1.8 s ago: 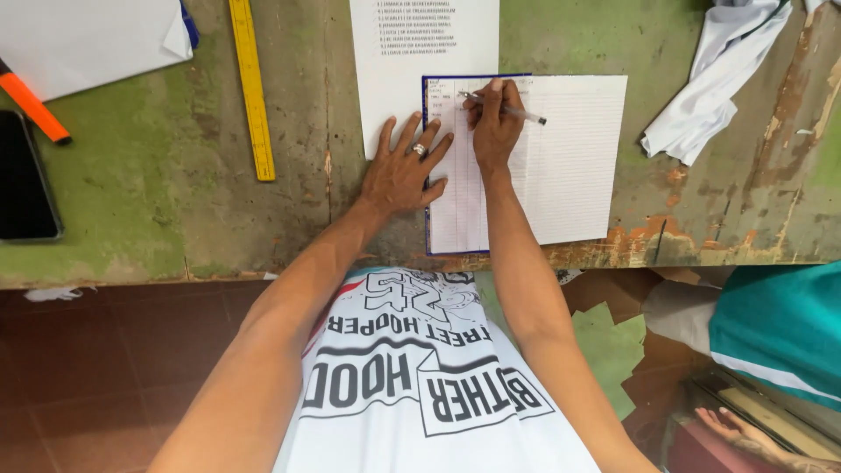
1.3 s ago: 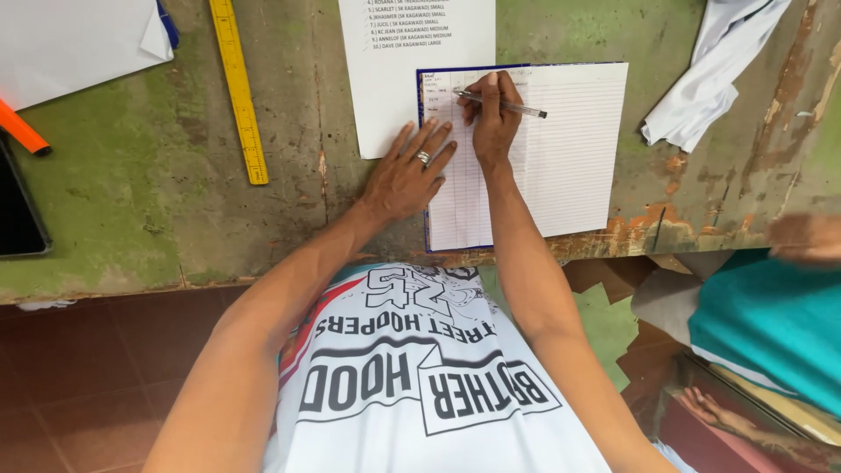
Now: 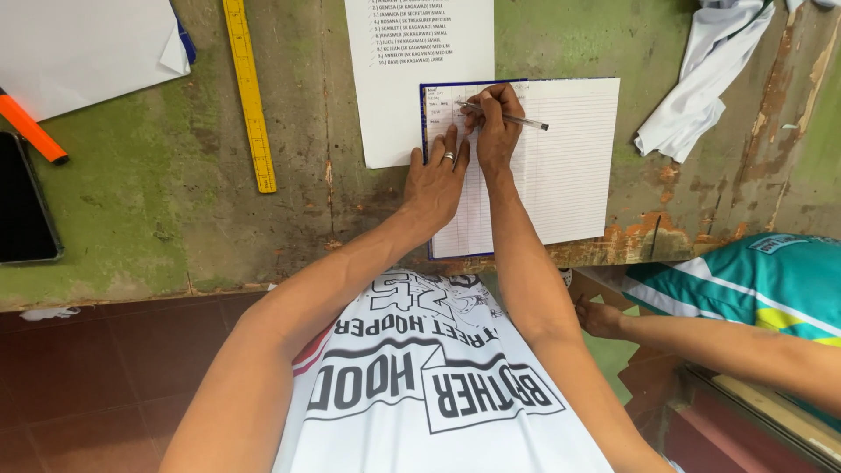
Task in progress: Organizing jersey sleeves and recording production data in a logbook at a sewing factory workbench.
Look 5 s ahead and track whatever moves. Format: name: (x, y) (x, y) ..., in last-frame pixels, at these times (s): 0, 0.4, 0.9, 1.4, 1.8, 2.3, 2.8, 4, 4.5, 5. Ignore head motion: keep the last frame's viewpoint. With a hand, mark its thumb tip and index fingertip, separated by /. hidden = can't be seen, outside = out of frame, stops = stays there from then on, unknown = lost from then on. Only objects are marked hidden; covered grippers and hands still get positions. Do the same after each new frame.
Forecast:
clear ballpoint pen: (506, 117) (504, 116) (504, 114) (503, 112) (504, 113) (506, 114) (537, 102) (506, 133) (496, 130) (496, 129)
right hand: (486, 92)/(479, 102) (485, 93)/(478, 104) (483, 90)/(475, 99) (482, 91)/(474, 100) (486, 89)/(473, 99) (493, 85)/(476, 100) (551, 74)/(508, 83) (478, 104)/(483, 124) (470, 100)/(485, 130) (470, 99)/(485, 128)

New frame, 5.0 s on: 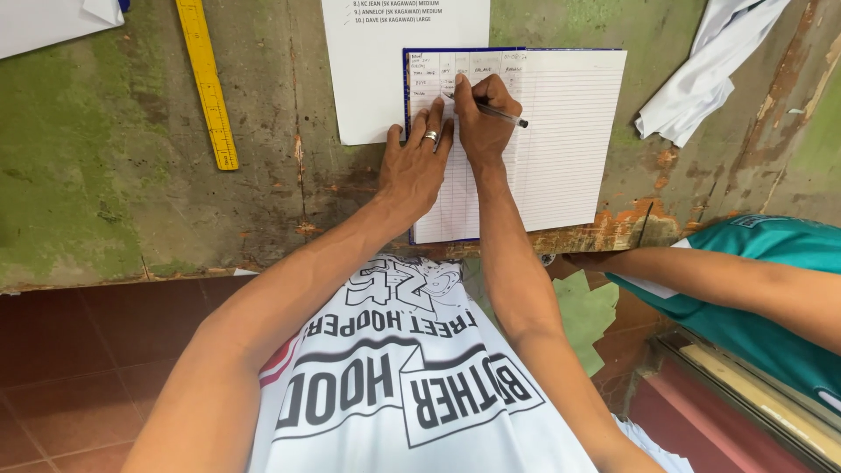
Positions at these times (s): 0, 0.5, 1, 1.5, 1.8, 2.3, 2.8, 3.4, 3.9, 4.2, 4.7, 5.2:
right hand: (462, 75)/(477, 108) (460, 75)/(477, 110) (469, 75)/(481, 109) (468, 74)/(481, 108) (470, 75)/(480, 107) (471, 75)/(480, 107) (474, 75)/(483, 108) (471, 76)/(482, 109) (474, 76)/(483, 109) stops

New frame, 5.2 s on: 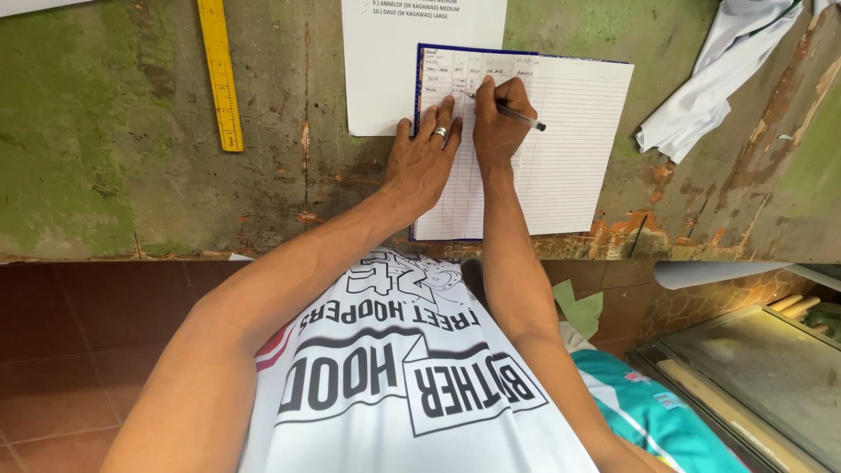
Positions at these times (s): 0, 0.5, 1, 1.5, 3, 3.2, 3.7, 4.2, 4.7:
clear ballpoint pen: (507, 112) (516, 111) (523, 123) (501, 121) stops
left hand: (423, 179)/(457, 117) (425, 176)/(458, 117) (434, 176)/(459, 122) stops
right hand: (490, 77)/(496, 110) (506, 73)/(501, 102) (498, 81)/(506, 113) (474, 82)/(489, 118) stops

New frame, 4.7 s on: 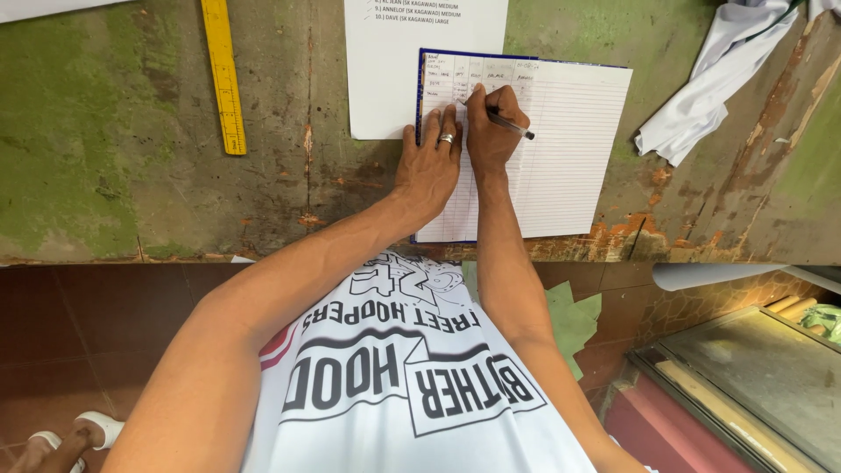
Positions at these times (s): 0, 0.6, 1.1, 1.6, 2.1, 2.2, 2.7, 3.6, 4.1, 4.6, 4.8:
clear ballpoint pen: (499, 120) (498, 118) (499, 120) (500, 120) (500, 119) (502, 120) (536, 124) (509, 113) stops
right hand: (480, 84)/(488, 116) (483, 84)/(489, 115) (483, 85)/(489, 117) (486, 86)/(491, 116) (489, 86)/(493, 115) (489, 86)/(493, 115) (524, 84)/(520, 113) (495, 77)/(500, 110) stops

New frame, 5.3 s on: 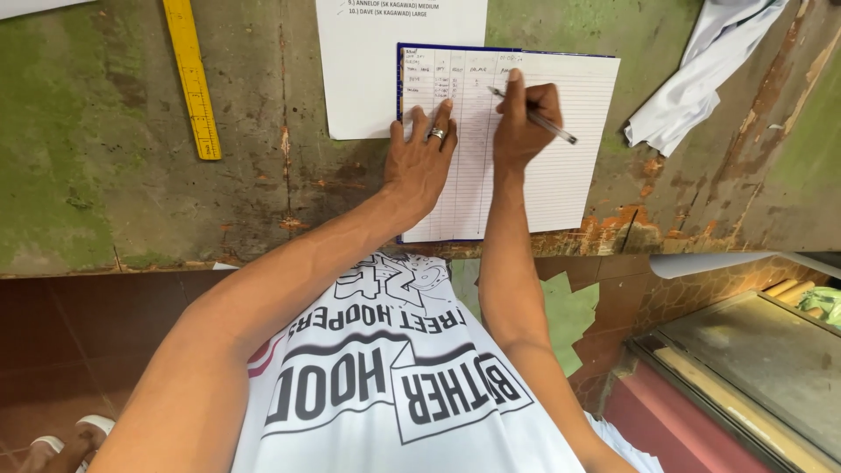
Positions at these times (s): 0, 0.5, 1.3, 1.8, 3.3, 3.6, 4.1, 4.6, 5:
clear ballpoint pen: (534, 116) (516, 110) (563, 129) (544, 124) (541, 124) (571, 142) (533, 189) stops
left hand: (422, 169)/(451, 120) (423, 172)/(452, 117) (420, 172)/(451, 123) (419, 175)/(450, 120) (419, 178)/(452, 119) (414, 181)/(452, 119) (433, 189)/(398, 159) (427, 165)/(399, 170) (425, 169)/(403, 183)
right hand: (518, 72)/(515, 102) (505, 74)/(506, 109) (566, 92)/(549, 116) (539, 81)/(532, 117) (537, 89)/(529, 119) (585, 112)/(568, 106) (519, 166)/(533, 148) (516, 186)/(520, 165) (523, 190)/(521, 171)

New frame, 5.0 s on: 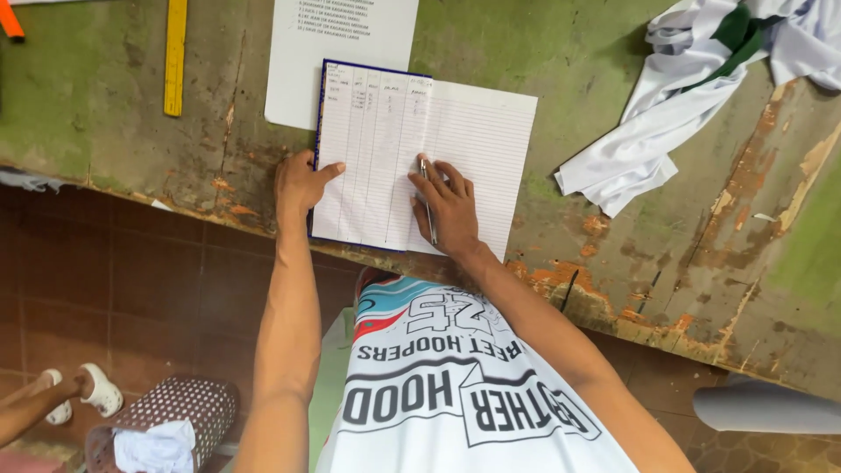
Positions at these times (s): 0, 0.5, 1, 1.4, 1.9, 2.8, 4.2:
clear ballpoint pen: (428, 201) (430, 204) (430, 204) (434, 199) (518, 183) (627, 206) (87, 91)
blue record logbook: (420, 163) (420, 163) (420, 163) (420, 163) (415, 163) (476, 181) (55, 105)
left hand: (334, 163)/(317, 173) (332, 165)/(312, 174) (331, 163)/(313, 173) (334, 165)/(319, 171) (327, 166)/(320, 169) (465, 236)/(450, 191) (28, 84)/(34, 80)
right hand: (414, 199)/(409, 176) (415, 205)/(409, 182) (413, 205)/(411, 181) (418, 200)/(421, 169) (499, 179)/(484, 194) (607, 206)/(593, 199) (74, 94)/(101, 98)

